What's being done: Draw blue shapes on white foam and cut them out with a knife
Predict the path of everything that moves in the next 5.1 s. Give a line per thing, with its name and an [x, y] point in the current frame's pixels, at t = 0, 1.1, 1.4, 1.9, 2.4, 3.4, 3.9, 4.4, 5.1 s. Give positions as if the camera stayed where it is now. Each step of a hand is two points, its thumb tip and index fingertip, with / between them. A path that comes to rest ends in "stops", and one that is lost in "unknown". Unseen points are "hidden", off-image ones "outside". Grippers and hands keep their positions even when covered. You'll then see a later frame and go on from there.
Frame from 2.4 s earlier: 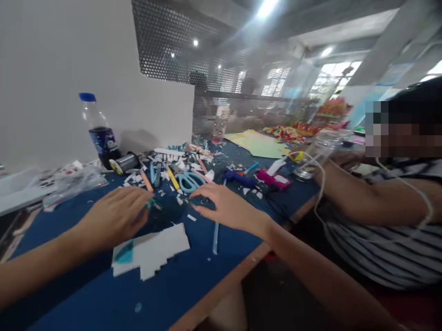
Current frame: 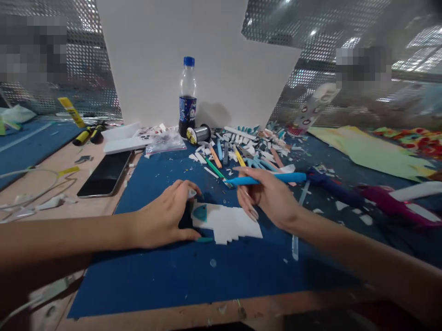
blue marker: [266, 179] [223, 178] [223, 179] [223, 180] [224, 182] [229, 188] [231, 193] [224, 180] [223, 180]
white foam piece with blue drawing: [227, 222] [216, 215] stops
translucent marker cap: [191, 193] [183, 183] stops
left hand: [202, 231]/[196, 199] [197, 222]/[180, 195] [197, 222]/[180, 195] [197, 221]/[180, 196] stops
right hand: [236, 168]/[251, 200] [204, 187]/[222, 191] [204, 186]/[225, 194] [204, 187]/[223, 195] [205, 190]/[228, 196] [207, 199]/[228, 205] [206, 202]/[228, 209] [206, 185]/[225, 196] [202, 188]/[225, 194]

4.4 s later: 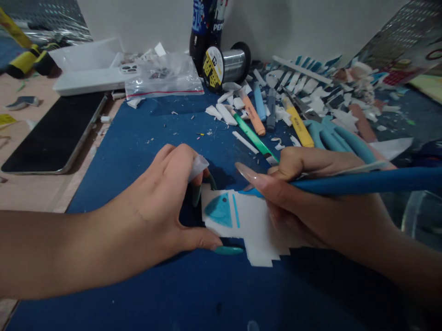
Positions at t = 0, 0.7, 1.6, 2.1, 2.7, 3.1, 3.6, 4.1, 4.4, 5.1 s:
blue marker: [342, 184] [338, 187] [338, 187] [342, 188] [347, 190] [351, 195] [353, 204] [356, 211] [356, 218] [355, 204]
right hand: [247, 174]/[295, 205] [238, 180]/[294, 202] [243, 178]/[303, 205] [245, 175]/[298, 206] [249, 181]/[305, 208] [251, 189]/[320, 213] [252, 203]/[333, 215] [251, 211]/[327, 226] [248, 213]/[322, 230] [248, 197]/[317, 224]

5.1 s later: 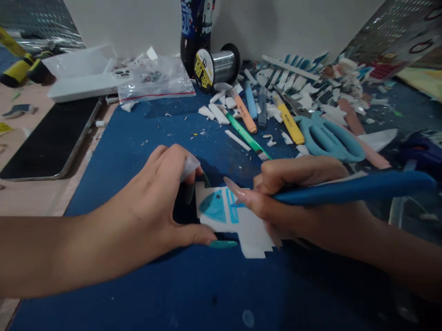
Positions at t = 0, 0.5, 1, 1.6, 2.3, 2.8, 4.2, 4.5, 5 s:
blue marker: [335, 192] [337, 191] [330, 190] [321, 180] [327, 189] [329, 191] [333, 201] [347, 182] [353, 174]
left hand: [214, 225]/[186, 186] [213, 224]/[187, 186] [212, 225]/[186, 187] [215, 224]/[184, 186] [214, 224]/[186, 186] [215, 224]/[185, 186] [210, 225]/[185, 186] [209, 223]/[185, 186] [203, 215]/[187, 181]
right hand: [239, 192]/[302, 213] [241, 190]/[304, 210] [237, 191]/[300, 209] [235, 175]/[295, 195] [237, 188]/[296, 212] [236, 191]/[299, 210] [238, 206]/[306, 215] [243, 175]/[298, 205] [254, 160]/[302, 200]

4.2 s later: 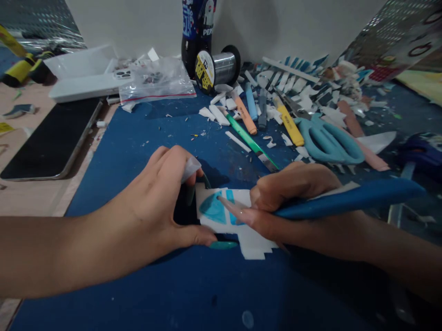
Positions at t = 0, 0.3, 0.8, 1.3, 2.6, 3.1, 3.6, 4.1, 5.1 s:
blue marker: [331, 204] [345, 185] [351, 178] [340, 183] [338, 192] [336, 200] [336, 205] [334, 208] [333, 181]
left hand: [210, 226]/[185, 188] [209, 224]/[185, 187] [203, 216]/[188, 182] [206, 216]/[188, 184] [206, 214]/[184, 185] [206, 214]/[185, 187] [208, 214]/[188, 185] [207, 214]/[185, 186] [204, 214]/[189, 183]
right hand: [238, 208]/[305, 217] [243, 177]/[298, 207] [254, 162]/[301, 203] [249, 171]/[285, 211] [249, 184]/[305, 210] [250, 193]/[319, 211] [250, 201]/[318, 215] [248, 208]/[316, 218] [245, 173]/[278, 204]

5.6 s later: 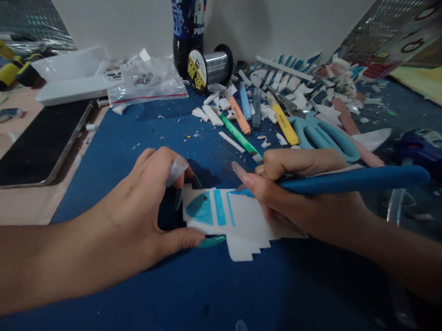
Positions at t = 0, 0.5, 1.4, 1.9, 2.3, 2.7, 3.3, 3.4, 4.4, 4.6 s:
blue marker: [330, 183] [333, 184] [335, 193] [336, 194] [331, 199] [338, 176] [333, 179] [334, 179] [337, 192] [337, 189]
right hand: [244, 173]/[301, 199] [244, 175]/[303, 208] [248, 195]/[311, 221] [244, 202]/[315, 211] [238, 209]/[305, 216] [246, 175]/[304, 202] [244, 171]/[293, 200] [244, 172]/[297, 202] [244, 189]/[312, 205] [244, 177]/[302, 209]

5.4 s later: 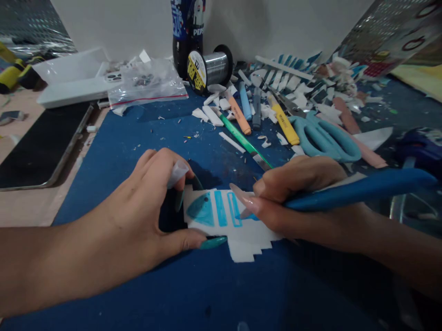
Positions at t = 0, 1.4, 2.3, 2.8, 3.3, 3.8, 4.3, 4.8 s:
blue marker: [338, 195] [339, 189] [328, 186] [331, 187] [331, 191] [334, 196] stops
right hand: [243, 196]/[314, 212] [248, 188]/[316, 205] [238, 176]/[283, 210] [240, 177]/[297, 209] [242, 191]/[309, 208] [240, 199]/[307, 213] [240, 205]/[308, 221] [242, 204]/[311, 218]

